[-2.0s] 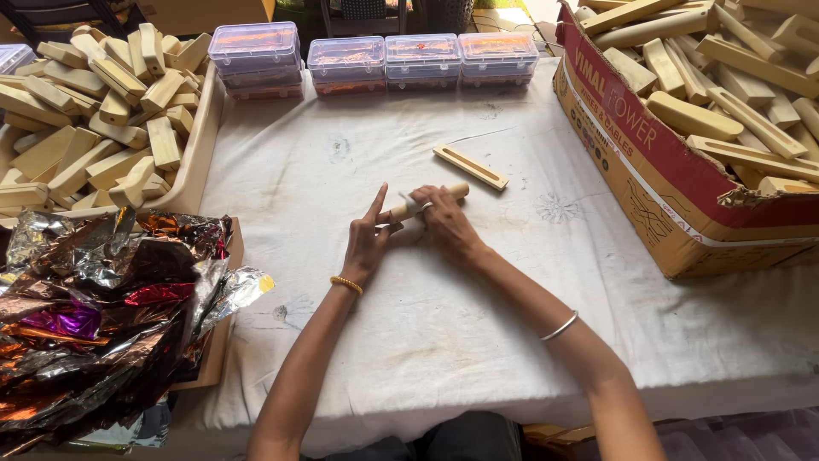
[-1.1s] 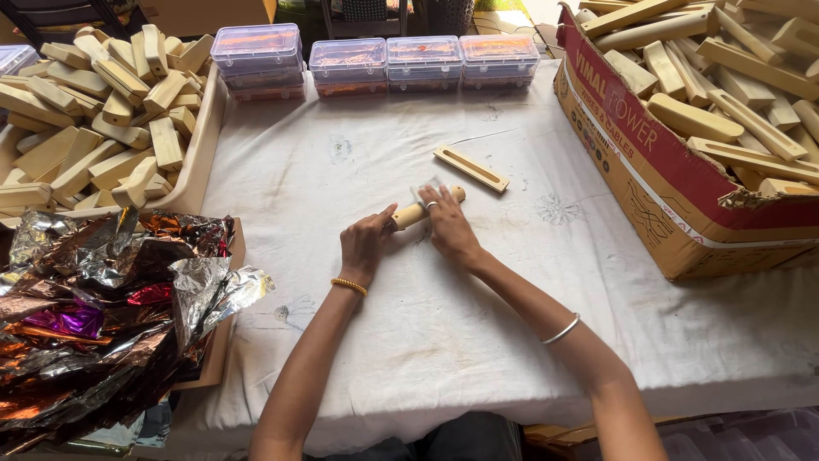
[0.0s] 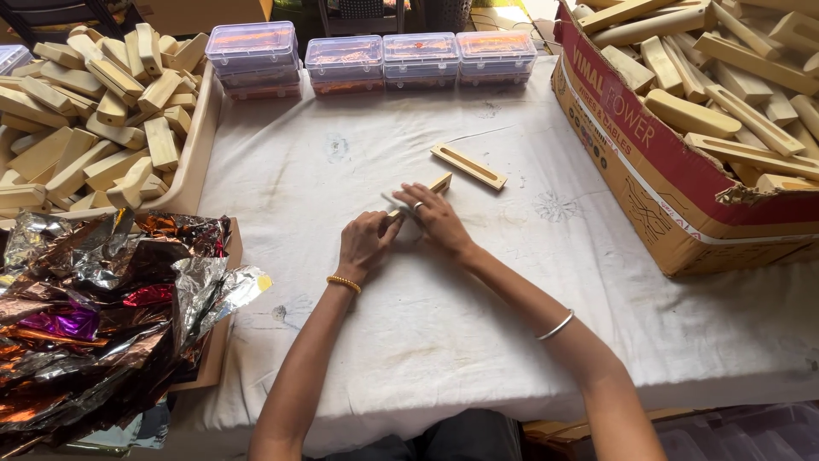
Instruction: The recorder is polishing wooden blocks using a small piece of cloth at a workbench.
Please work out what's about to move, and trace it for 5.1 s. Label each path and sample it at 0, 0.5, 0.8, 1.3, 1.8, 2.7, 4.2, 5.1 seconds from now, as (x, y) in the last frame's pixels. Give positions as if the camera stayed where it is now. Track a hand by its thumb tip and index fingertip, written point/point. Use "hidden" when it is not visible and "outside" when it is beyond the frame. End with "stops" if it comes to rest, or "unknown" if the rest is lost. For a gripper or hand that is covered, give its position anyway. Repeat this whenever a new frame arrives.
slotted wooden block: (417, 201) (420, 199) (420, 200) (420, 203) (414, 203) (414, 168) (446, 180) (445, 184)
small grey cloth: (402, 210) (417, 195) (397, 211) (441, 188) (447, 180) (403, 202) (440, 193) (459, 177)
left hand: (401, 223)/(387, 233) (404, 222)/(394, 226) (401, 221)/(392, 226) (402, 221)/(395, 212) (398, 211)/(399, 211) (397, 204)/(399, 206) (425, 216)/(415, 203) (419, 221)/(414, 201)
right hand: (413, 214)/(392, 193) (429, 202)/(413, 189) (410, 212)/(394, 200) (447, 193)/(446, 180) (452, 177)/(445, 168) (429, 191)/(400, 201) (451, 186)/(440, 185) (470, 173)/(461, 171)

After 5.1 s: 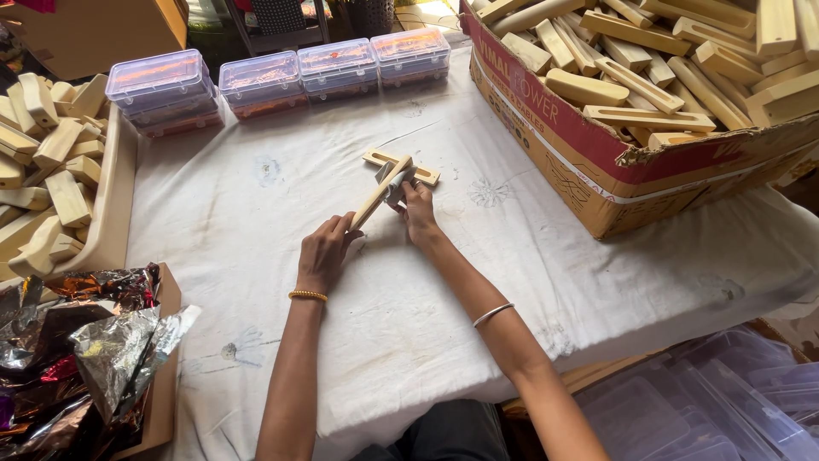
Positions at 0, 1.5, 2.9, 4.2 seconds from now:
slotted wooden block: (380, 192) (382, 177) (376, 182) (405, 213)
small grey cloth: (394, 183) (373, 210) (380, 208) (433, 189)
left hand: (360, 233)/(352, 215) (364, 227)/(361, 228) (380, 220)/(392, 238) (378, 228)/(386, 254)
right hand: (403, 177)/(395, 177) (379, 184)/(360, 188) (404, 173)/(373, 186) (442, 158)/(433, 165)

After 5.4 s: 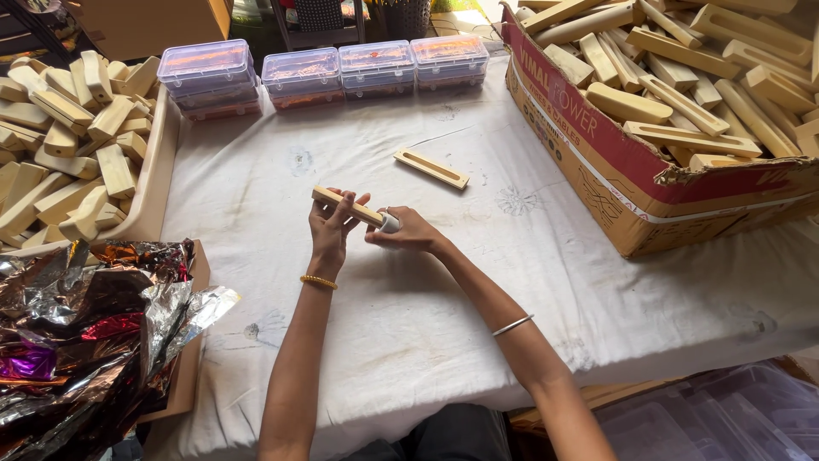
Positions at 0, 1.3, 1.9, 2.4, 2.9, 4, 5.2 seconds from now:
slotted wooden block: (351, 207) (344, 201) (370, 184) (417, 216) (414, 210) (412, 210) (419, 214)
small grey cloth: (388, 223) (388, 214) (409, 196) (432, 199) (437, 196) (430, 190) (446, 190)
left hand: (349, 196)/(340, 192) (337, 192)/(337, 189) (381, 202)/(369, 209) (421, 239)/(403, 239) (404, 230)/(392, 216) (414, 220)/(396, 228) (416, 232)/(390, 242)
right hand: (369, 239)/(376, 231) (389, 189)/(379, 206) (449, 174)/(409, 170) (441, 160)/(433, 173) (437, 162)/(433, 174) (422, 165)/(418, 180) (431, 165)/(438, 174)

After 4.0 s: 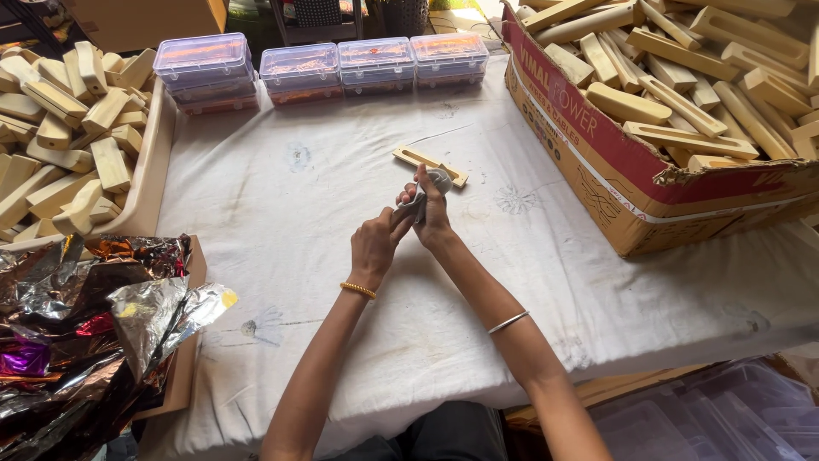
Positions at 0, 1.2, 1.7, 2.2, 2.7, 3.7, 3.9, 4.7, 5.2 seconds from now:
slotted wooden block: (411, 209) (417, 213) (428, 202) (419, 212) (417, 210) (414, 188) (406, 163) (409, 168) (408, 177)
small grey cloth: (429, 190) (445, 189) (443, 188) (440, 189) (445, 186) (421, 193) (392, 194) (396, 205) (402, 213)
left hand: (412, 219)/(394, 227) (414, 232)/(387, 241) (399, 209)/(401, 242) (414, 233)/(391, 241) (410, 233)/(384, 232) (389, 221)/(384, 192) (384, 214)/(380, 186) (390, 226)/(392, 204) (386, 227)/(398, 207)
right hand: (421, 165)/(417, 179) (430, 165)/(436, 173) (449, 162)/(438, 182) (418, 169)/(426, 178) (431, 168)/(433, 175) (445, 169)/(414, 169) (396, 185)/(385, 172) (411, 172)/(387, 174) (413, 176)/(385, 183)

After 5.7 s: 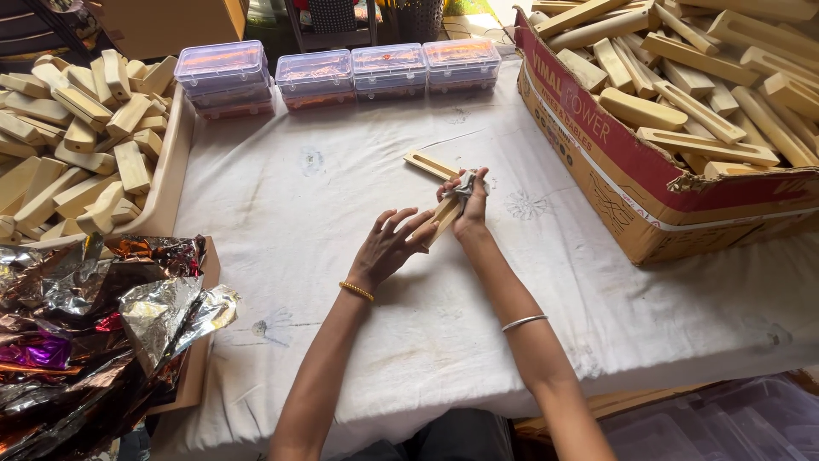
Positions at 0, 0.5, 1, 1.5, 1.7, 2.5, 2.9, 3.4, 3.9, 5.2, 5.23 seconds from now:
slotted wooden block: (444, 214) (436, 189) (445, 197) (385, 172) (354, 206) (367, 210) (381, 210) (375, 209) (377, 212) (387, 218) (386, 218)
small grey cloth: (465, 186) (428, 200) (450, 195) (403, 212) (390, 222) (414, 204) (426, 199) (424, 196) (424, 192) (403, 219) (399, 222)
left hand: (429, 251)/(438, 222) (410, 215)/(421, 212) (417, 226)/(422, 209) (379, 215)/(369, 183) (360, 197)/(346, 180) (361, 203)/(355, 197) (381, 215)/(367, 205) (360, 201)/(358, 201) (371, 220)/(361, 203) (389, 237)/(377, 215) (388, 237)/(377, 215)
right hand: (488, 167)/(462, 172) (449, 175)/(430, 183) (474, 171)/(452, 180) (390, 199)/(385, 201) (371, 216)/(370, 218) (408, 189)/(404, 198) (426, 177)/(412, 202) (409, 184)/(411, 188) (413, 201)/(435, 174) (409, 214)/(413, 212) (404, 217)/(408, 213)

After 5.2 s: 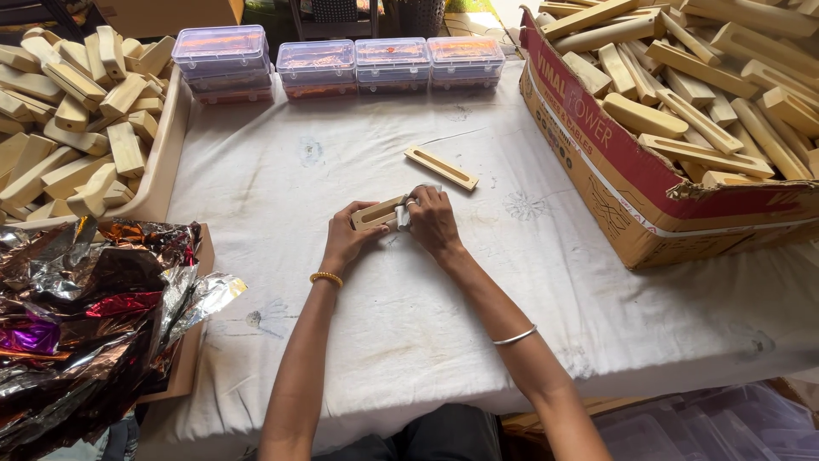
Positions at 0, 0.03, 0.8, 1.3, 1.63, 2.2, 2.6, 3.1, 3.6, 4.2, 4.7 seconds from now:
slotted wooden block: (388, 211) (387, 211) (393, 209) (390, 208) (395, 207) (393, 207) (388, 210) (391, 206) (353, 192) (315, 182) (308, 194)
small grey cloth: (403, 214) (400, 216) (417, 203) (414, 201) (380, 216) (383, 203) (400, 213) (364, 208) (437, 164) (451, 174) (431, 197)
slotted wooden block: (442, 168) (442, 168) (442, 168) (442, 168) (442, 168) (442, 168) (442, 168) (442, 168) (442, 168) (443, 169) (413, 205)
left hand: (389, 231)/(378, 208) (388, 230)/(378, 208) (389, 230)/(385, 200) (387, 230)/(383, 200) (387, 233)/(382, 205) (382, 231)/(375, 212) (379, 225)/(367, 194) (377, 236)/(354, 191) (331, 198)/(334, 192) (326, 202)/(321, 182) (386, 229)/(375, 199)
right hand: (409, 209)/(413, 207) (404, 211)/(409, 208) (414, 205)/(411, 200) (412, 205)/(407, 198) (386, 220)/(382, 209) (403, 215)/(382, 192) (414, 224)/(411, 182) (367, 243)/(356, 211) (426, 188)/(434, 164) (456, 187)/(458, 170) (435, 204)/(433, 194)

